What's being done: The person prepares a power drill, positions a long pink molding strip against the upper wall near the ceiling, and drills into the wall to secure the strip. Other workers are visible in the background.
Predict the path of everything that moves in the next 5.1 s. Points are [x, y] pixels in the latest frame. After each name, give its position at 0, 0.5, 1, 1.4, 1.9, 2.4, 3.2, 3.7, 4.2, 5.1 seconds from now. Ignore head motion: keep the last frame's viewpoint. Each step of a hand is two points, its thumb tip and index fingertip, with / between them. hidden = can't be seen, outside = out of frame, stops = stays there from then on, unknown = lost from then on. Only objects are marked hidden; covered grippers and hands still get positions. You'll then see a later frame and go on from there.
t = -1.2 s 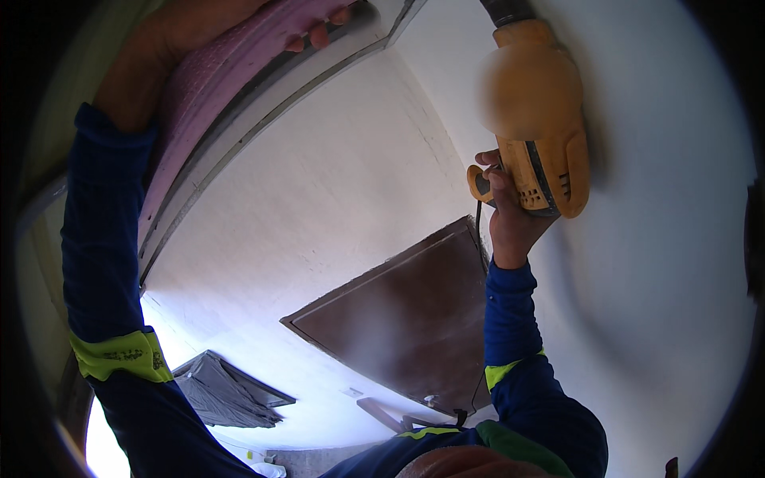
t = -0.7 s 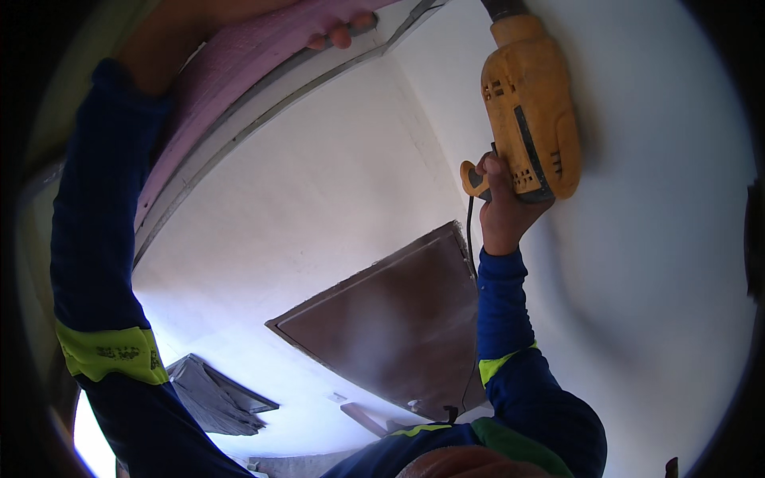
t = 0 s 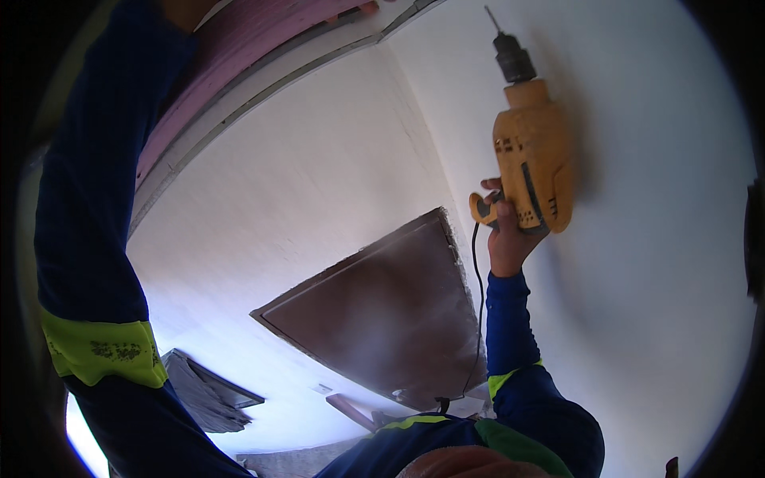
yellow corded power drill: [531, 155] [507, 250] [490, 333] [511, 377] [522, 421] [531, 418] [534, 418] [535, 420] [543, 425] [551, 415]
right hand: [497, 196]/[525, 169] [497, 290]/[503, 271] [493, 360]/[507, 333] [513, 399]/[528, 374] [539, 437]/[535, 410] [550, 428]/[541, 409] [558, 421]/[535, 407] [557, 418]/[539, 410] [561, 420]/[546, 414] [567, 425]/[541, 409]

